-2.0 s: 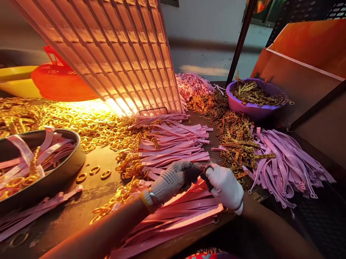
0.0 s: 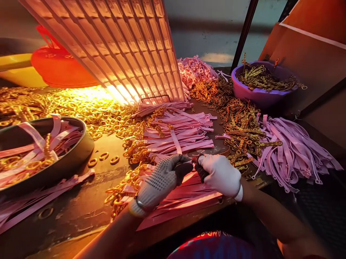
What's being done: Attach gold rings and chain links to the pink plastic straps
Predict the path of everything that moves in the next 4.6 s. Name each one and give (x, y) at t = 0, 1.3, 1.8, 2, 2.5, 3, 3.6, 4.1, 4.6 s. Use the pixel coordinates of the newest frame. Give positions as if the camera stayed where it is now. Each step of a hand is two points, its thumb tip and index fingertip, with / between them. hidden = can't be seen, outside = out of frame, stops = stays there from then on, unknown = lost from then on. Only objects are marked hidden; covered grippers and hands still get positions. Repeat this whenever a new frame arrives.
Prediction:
gold chain link piece: (198, 159) (201, 168) (223, 162) (228, 163) (228, 163) hidden hidden hidden hidden
pink plastic strap: (176, 142) (174, 148) (158, 172) (158, 172) (158, 172) (158, 172) (158, 172) (158, 172) hidden
gold chain link piece: hidden hidden hidden hidden (231, 132) (205, 153) (206, 152) (213, 152) (217, 150)
left hand: (194, 162)/(190, 168) (199, 170)/(197, 179) unknown
right hand: (207, 171)/(199, 169) (208, 171)/(207, 174) (221, 169)/(225, 167) (233, 135)/(234, 139) (235, 131)/(232, 131) (195, 166)/(192, 159) (209, 165)/(201, 158) (215, 162)/(213, 162) (225, 161)/(215, 153)

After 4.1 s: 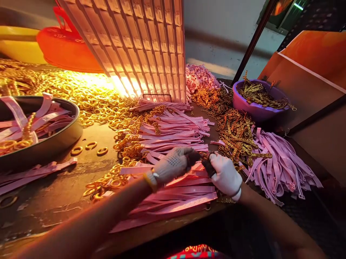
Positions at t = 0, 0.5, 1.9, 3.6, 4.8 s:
handful of gold rings: hidden hidden hidden (172, 177) (183, 185)
gold chain link piece: (207, 156) (211, 155) (196, 163) (219, 162) hidden
pink plastic strap: hidden (173, 140) (185, 149) (196, 165) hidden
left hand: (197, 151)/(192, 162) (192, 136)/(191, 137) (192, 166)/(185, 177) (185, 150)/(194, 157) (195, 162)/(199, 168)
right hand: (208, 166)/(206, 166) (217, 166)/(209, 157) (203, 175)/(196, 170) (226, 167)/(227, 170) (197, 169)/(193, 164)

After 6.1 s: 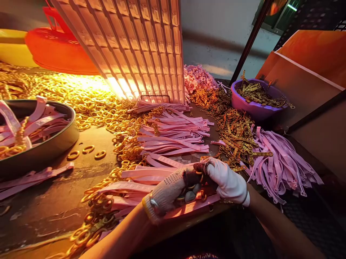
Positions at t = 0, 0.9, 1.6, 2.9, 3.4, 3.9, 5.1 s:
handful of gold rings: (192, 191) hidden hidden hidden hidden (180, 177) (184, 194)
gold chain link piece: (203, 165) (214, 161) (211, 158) (206, 182) (222, 180) hidden hidden
pink plastic strap: hidden hidden (159, 153) (176, 172) (181, 176) hidden hidden
gold chain link piece: hidden hidden hidden hidden hidden (226, 167) (201, 164)
left hand: (205, 171)/(199, 180) (196, 151)/(196, 154) (200, 153)/(196, 160) unknown
right hand: (210, 181)/(199, 173) (212, 168)/(213, 173) (215, 164)/(210, 164) (206, 185)/(208, 192) (234, 169)/(226, 166) (229, 172)/(228, 173) (203, 180)/(202, 176)

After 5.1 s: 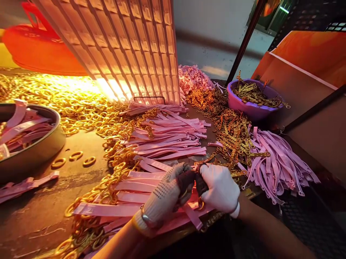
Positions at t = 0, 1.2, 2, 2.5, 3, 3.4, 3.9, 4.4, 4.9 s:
handful of gold rings: (180, 201) hidden hidden hidden hidden (179, 174) (180, 173) (181, 181) (180, 186)
gold chain link piece: (198, 168) (208, 159) (200, 158) (199, 164) (222, 167) (222, 167) (222, 167) hidden hidden
gold chain link piece: hidden hidden hidden hidden hidden hidden (206, 128) (194, 153) (197, 150)
left hand: (198, 172)/(193, 180) (198, 153)/(192, 160) (198, 168)/(191, 176) (202, 171)/(198, 177) (184, 159)/(183, 161) (184, 154)/(193, 158) (184, 157)/(191, 155) (186, 158)/(190, 158) (188, 162)/(190, 159)
right hand: (200, 185)/(199, 181) (215, 175)/(207, 167) (208, 169)/(201, 166) (207, 175)/(201, 173) (222, 146)/(223, 149) (221, 131)/(219, 130) (210, 135)/(205, 135) (189, 164)/(182, 156) (191, 158)/(191, 152)

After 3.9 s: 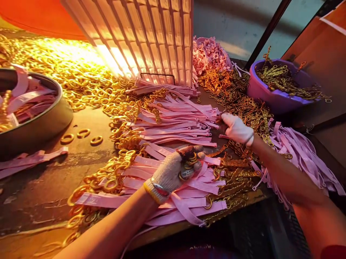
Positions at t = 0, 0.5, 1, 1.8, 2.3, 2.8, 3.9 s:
handful of gold rings: (188, 166) (189, 175) (188, 182) (186, 197) hidden hidden hidden
gold chain link piece: (221, 117) (206, 149) (210, 147) (214, 161) (205, 160) (227, 158) (232, 152)
left hand: (194, 149)/(202, 148) (196, 151)/(200, 151) (200, 158)/(202, 153) (203, 163)/(201, 165) (201, 170)/(198, 173) (205, 149)/(201, 147) (215, 148)/(211, 152)
right hand: (224, 127)/(218, 125) (200, 159)/(193, 150) (204, 153)/(203, 146) (207, 167)/(199, 160) (218, 177)/(208, 169) (223, 180)/(213, 170) (232, 161)/(223, 150)

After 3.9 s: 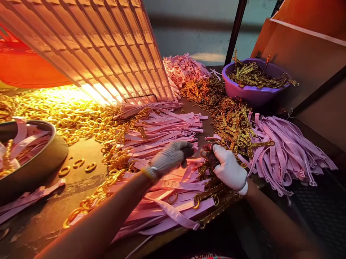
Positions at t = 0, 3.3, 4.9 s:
gold chain link piece: (207, 151) (214, 176) hidden
left hand: (196, 150)/(195, 156) (183, 193)/(179, 209) unknown

